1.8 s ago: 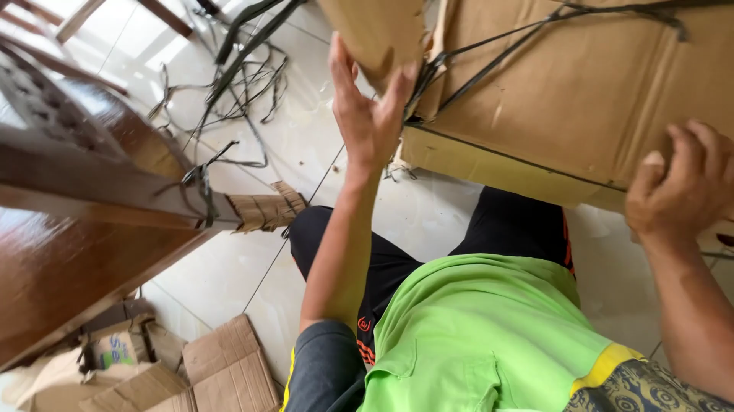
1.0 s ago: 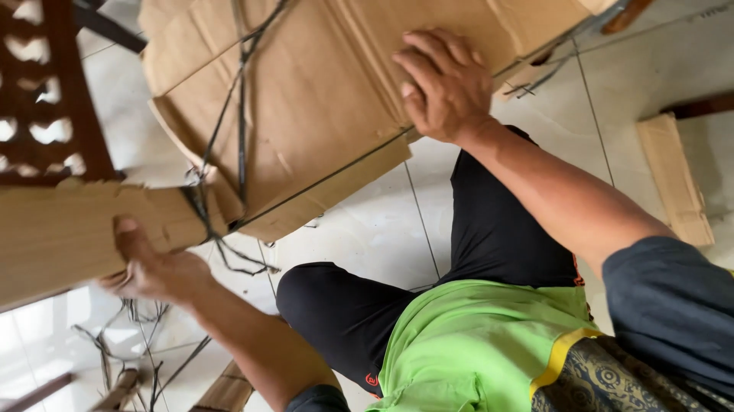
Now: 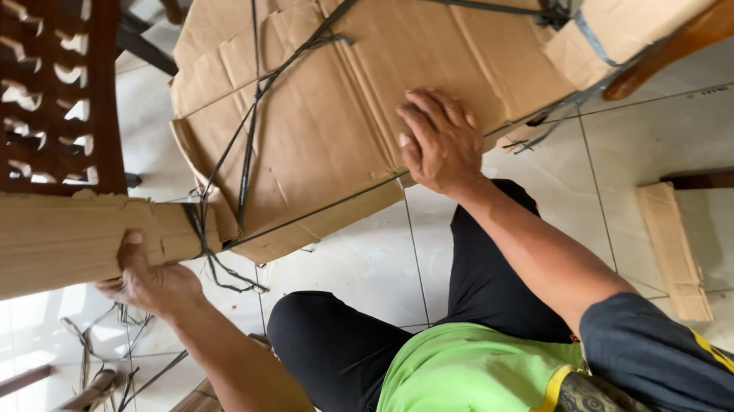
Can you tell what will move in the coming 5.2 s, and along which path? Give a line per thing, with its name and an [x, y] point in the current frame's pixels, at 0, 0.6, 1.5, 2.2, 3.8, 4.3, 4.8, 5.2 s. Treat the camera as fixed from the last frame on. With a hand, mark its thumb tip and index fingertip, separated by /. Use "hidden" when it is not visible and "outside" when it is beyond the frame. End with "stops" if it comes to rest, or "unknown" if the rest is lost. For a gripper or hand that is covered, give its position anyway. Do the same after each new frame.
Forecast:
round-backed carved wooden armchair with cardboard-covered seat: [298, 86] [273, 102] [361, 108] [361, 108] [346, 179] [356, 171] [365, 152] [365, 152]
small creased cardboard piece: hidden hidden outside outside outside outside [567, 9] [546, 41]
left hand: [138, 234]/[93, 253] [175, 244]/[131, 240] [437, 379]/[425, 357] [411, 254]/[401, 250] [464, 155]/[425, 157] [509, 123]/[474, 123] [463, 72]/[479, 82] [507, 71]/[463, 107]
right hand: [402, 131]/[401, 105] [389, 143]/[386, 119] [579, 366]/[578, 378] [577, 250]/[571, 245] outside outside [719, 63]/[696, 58] [644, 96]/[639, 89]

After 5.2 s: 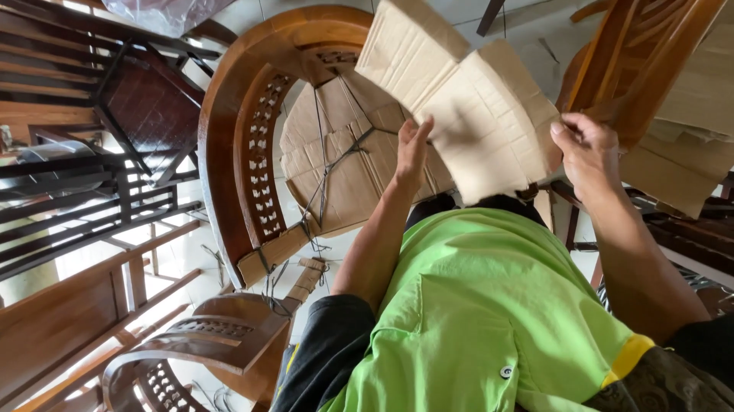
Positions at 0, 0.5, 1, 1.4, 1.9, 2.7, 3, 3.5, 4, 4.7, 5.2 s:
small creased cardboard piece: [459, 103] [463, 80] [491, 66] [482, 96] [403, 148] [457, 127] [503, 119] [532, 150] stops
large pale creased cardboard sheet: [700, 80] [700, 80] [700, 80] [700, 80] [659, 124] outside outside [442, 64] [454, 59] [438, 56] [421, 65]
left hand: [432, 118]/[412, 121] [489, 99]/[447, 83] [498, 77]/[437, 70] [451, 114]/[420, 91] [388, 150]/[347, 148] [418, 135]/[411, 121] [478, 96]/[439, 104] [347, 110]/[364, 109] [378, 109]/[379, 99] [363, 90]/[369, 89] [345, 94]/[363, 85]
right hand: [550, 134]/[552, 124] [505, 143]/[524, 113] [515, 151]/[528, 125] [691, 127]/[704, 110] [650, 164]/[652, 182] outside outside [494, 165]/[528, 123] [551, 107]/[556, 91] [543, 62]/[569, 30] [549, 71]/[547, 43]

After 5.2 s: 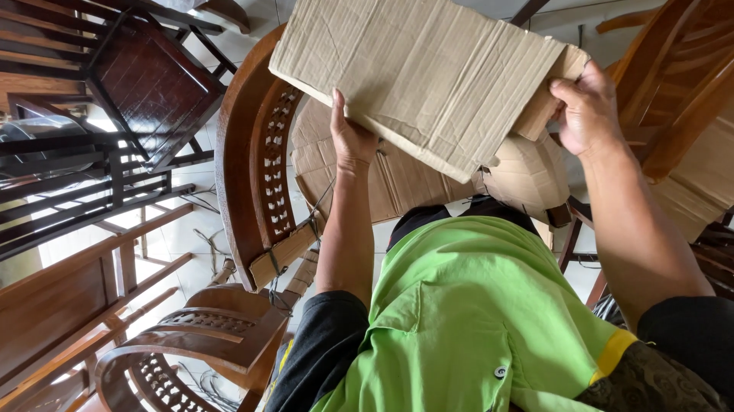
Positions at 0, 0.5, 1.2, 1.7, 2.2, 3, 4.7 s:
large pale creased cardboard sheet: [424, 74] [422, 69] [412, 86] [425, 83] [449, 67] [462, 63] [529, 75]
left hand: [341, 92]/[360, 83] [385, 102]/[395, 98] [374, 125]/[373, 123] [330, 107]/[358, 94] [351, 116]/[358, 130] [384, 96]/[385, 95] [411, 73]/[414, 68]
right hand: [552, 89]/[553, 60] [543, 79]/[548, 52] [561, 90]/[511, 82] [496, 86]/[505, 78] [502, 101]/[512, 97] [486, 125]/[501, 126] outside

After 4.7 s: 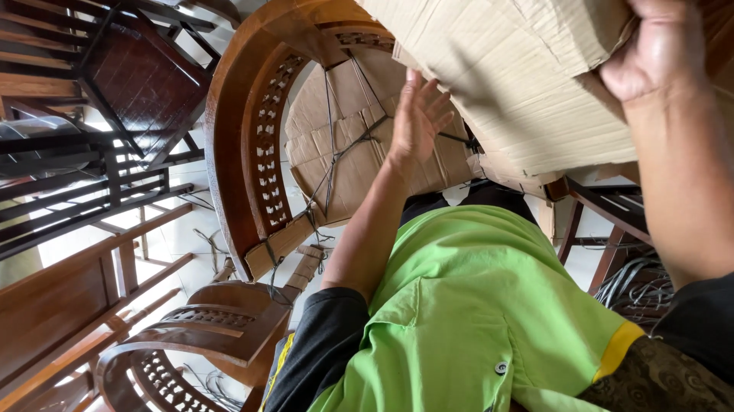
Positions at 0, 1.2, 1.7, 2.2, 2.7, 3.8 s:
small creased cardboard piece: [522, 177] [522, 177] [522, 177] [522, 177] [469, 138] [492, 136]
large pale creased cardboard sheet: [528, 74] [418, 68] [396, 63] [389, 65] [375, 72] [387, 77]
left hand: [409, 77]/[411, 71] [386, 65]/[368, 77] [376, 62]/[358, 75] [366, 56]/[355, 73] [350, 54]/[343, 71] [355, 51]/[355, 73]
right hand: outside [462, 41]/[465, 22] unknown

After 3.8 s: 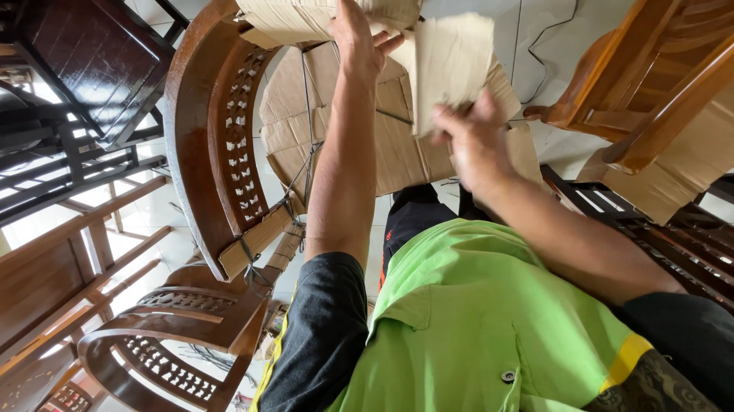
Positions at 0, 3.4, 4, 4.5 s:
small creased cardboard piece: [505, 103] [495, 184] [507, 154] [506, 142]
large pale creased cardboard sheet: [384, 23] [404, 29] [421, 29] [407, 40]
left hand: outside/[345, 15] [364, 10]/outside [354, 10]/outside [435, 93]/[439, 26]
right hand: [433, 106]/[448, 90] [464, 89]/[488, 46] [518, 186]/[537, 155] [510, 157]/[534, 116]

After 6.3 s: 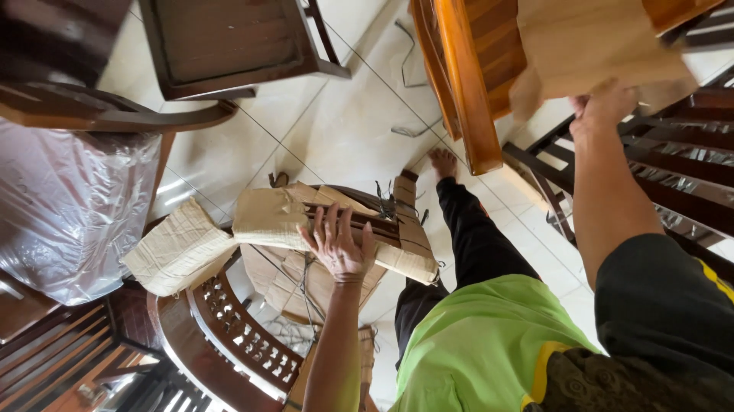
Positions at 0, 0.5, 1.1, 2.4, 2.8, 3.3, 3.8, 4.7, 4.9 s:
small creased cardboard piece: [390, 250] [369, 222] [362, 199] stops
large pale creased cardboard sheet: [229, 235] [189, 240] [261, 204] [261, 204] [261, 204] [261, 204] hidden hidden hidden
brown cardboard sheet with printed text: [596, 46] [443, 185] [259, 315] [261, 278] [260, 279] [265, 277] [260, 279] [294, 323] [291, 321]
left hand: [366, 223]/[352, 210] [308, 213]/[300, 174] [257, 325]/[266, 297] [272, 350]/[280, 312] [299, 347]/[310, 329] [272, 323]/[257, 310] [157, 387]/[191, 337] [240, 355]/[232, 323] [234, 364]/[223, 329]
right hand: [619, 82]/[608, 94] [432, 213]/[436, 205] [374, 307]/[367, 301] [266, 259]/[270, 240] [261, 251]/[265, 234] [254, 276]/[250, 260] [273, 273]/[277, 283] [341, 282]/[307, 281] [350, 272]/[328, 248]

